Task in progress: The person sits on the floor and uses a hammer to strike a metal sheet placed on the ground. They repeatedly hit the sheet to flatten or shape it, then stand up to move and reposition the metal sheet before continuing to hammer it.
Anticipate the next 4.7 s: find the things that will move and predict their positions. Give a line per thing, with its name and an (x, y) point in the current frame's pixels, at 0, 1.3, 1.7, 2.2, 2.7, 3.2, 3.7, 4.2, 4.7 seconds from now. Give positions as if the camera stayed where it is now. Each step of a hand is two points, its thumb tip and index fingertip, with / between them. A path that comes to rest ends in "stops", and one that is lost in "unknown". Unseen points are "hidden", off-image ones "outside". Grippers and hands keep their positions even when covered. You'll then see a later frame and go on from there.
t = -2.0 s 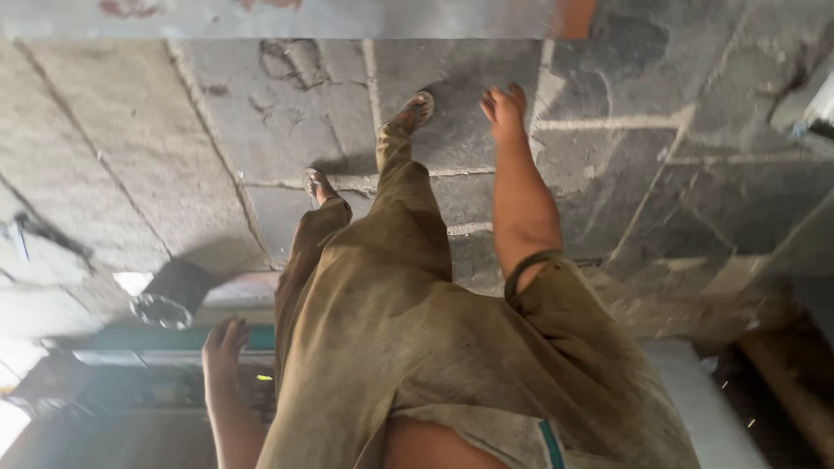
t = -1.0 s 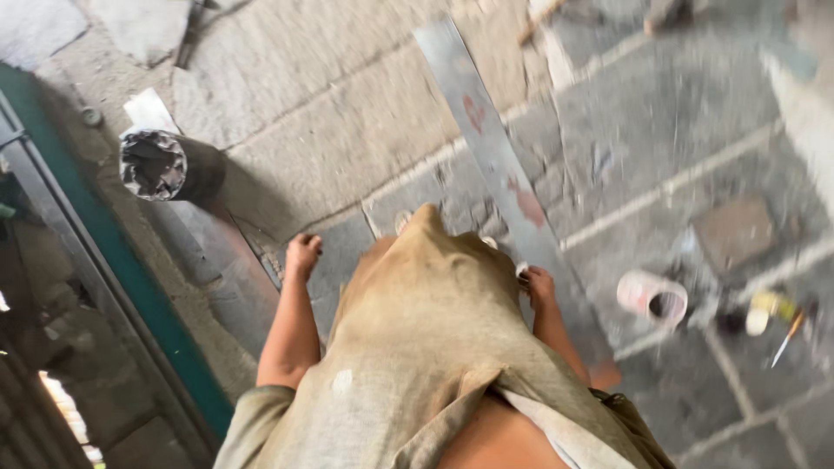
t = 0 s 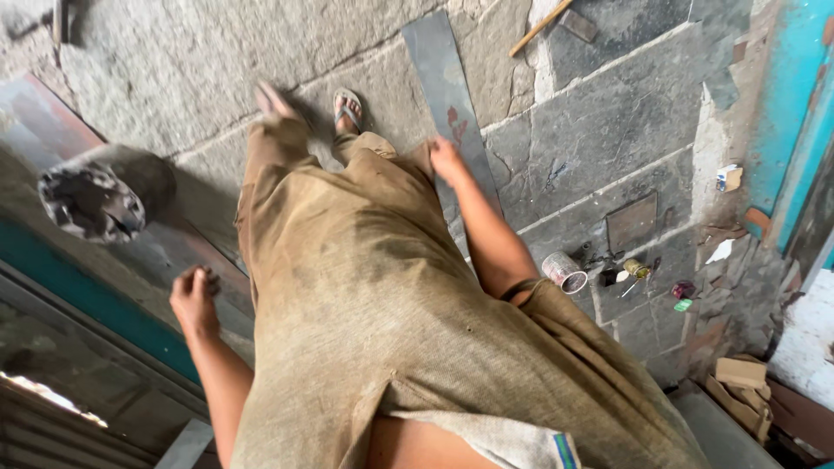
left hand: (202, 266)/(203, 263) outside unknown

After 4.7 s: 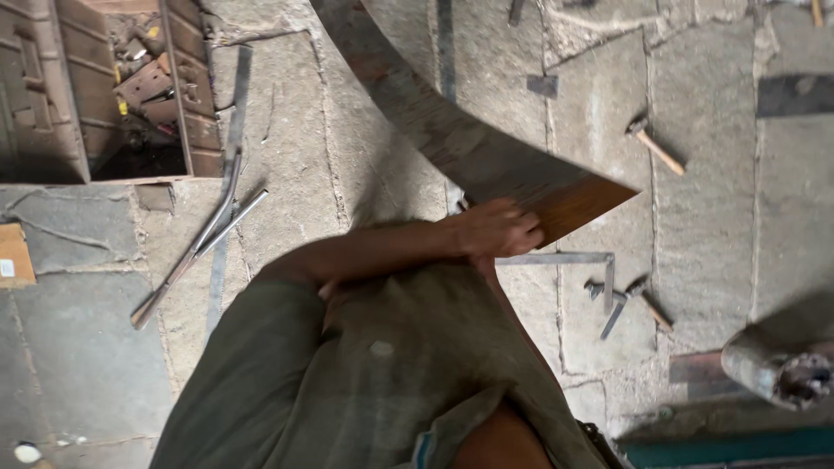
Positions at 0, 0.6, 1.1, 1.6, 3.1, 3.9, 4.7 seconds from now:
wide steel sheet with a rusty end: (410, 104) (511, 36) (656, 52) outside outside outside (821, 113)
left hand: (522, 243)/(519, 237) (619, 151)/(618, 136) (514, 46)/(504, 80) (659, 62)/(668, 73) outside outside outside
right hand: (459, 225)/(457, 215) (577, 132)/(572, 133) (821, 97)/(817, 89) outside outside outside outside

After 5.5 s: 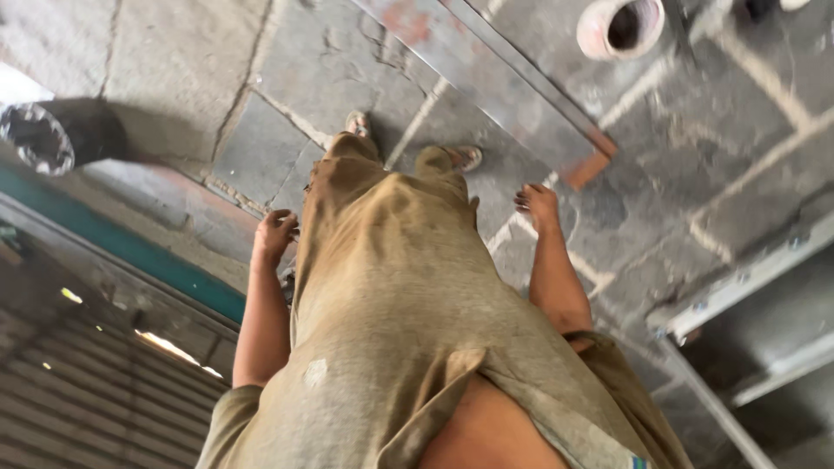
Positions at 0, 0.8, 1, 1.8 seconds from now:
left hand: (293, 218)/(291, 214) (178, 101)/(182, 102) (185, 98)/(192, 101) outside
right hand: (522, 180)/(519, 179) (399, 100)/(403, 104) (375, 52)/(380, 57) outside

